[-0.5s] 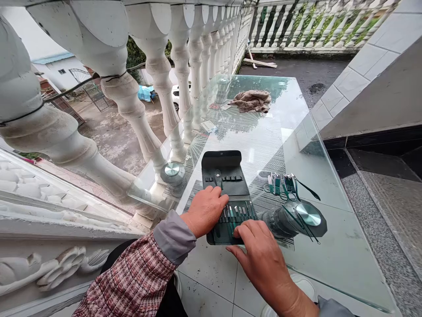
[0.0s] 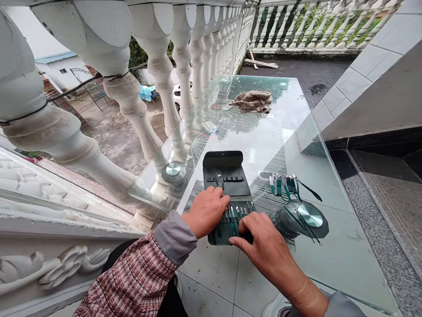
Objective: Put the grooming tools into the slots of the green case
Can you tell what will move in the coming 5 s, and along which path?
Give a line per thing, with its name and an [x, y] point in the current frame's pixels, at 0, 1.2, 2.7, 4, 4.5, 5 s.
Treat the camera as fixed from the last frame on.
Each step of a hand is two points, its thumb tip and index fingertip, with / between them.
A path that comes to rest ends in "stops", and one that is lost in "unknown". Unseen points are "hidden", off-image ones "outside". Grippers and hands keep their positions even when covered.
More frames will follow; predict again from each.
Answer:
left hand: [225, 206]/[224, 204] [221, 204]/[224, 203] [224, 203]/[226, 198] [223, 203]/[226, 197] [224, 206]/[226, 198] [231, 215]/[228, 197]
right hand: [233, 238]/[243, 236] [235, 248]/[230, 232] [240, 233]/[242, 243] [234, 235]/[237, 244] [254, 229]/[257, 235] [242, 232]/[246, 240]

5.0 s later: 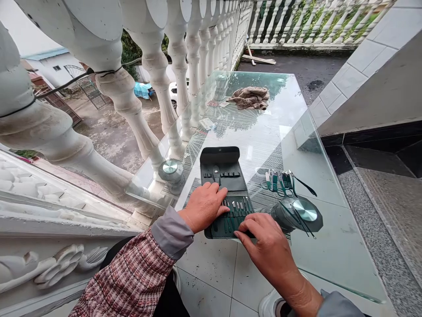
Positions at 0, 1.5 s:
left hand: [228, 211]/[224, 194] [223, 204]/[224, 195]
right hand: [238, 228]/[242, 236] [240, 244]/[234, 225]

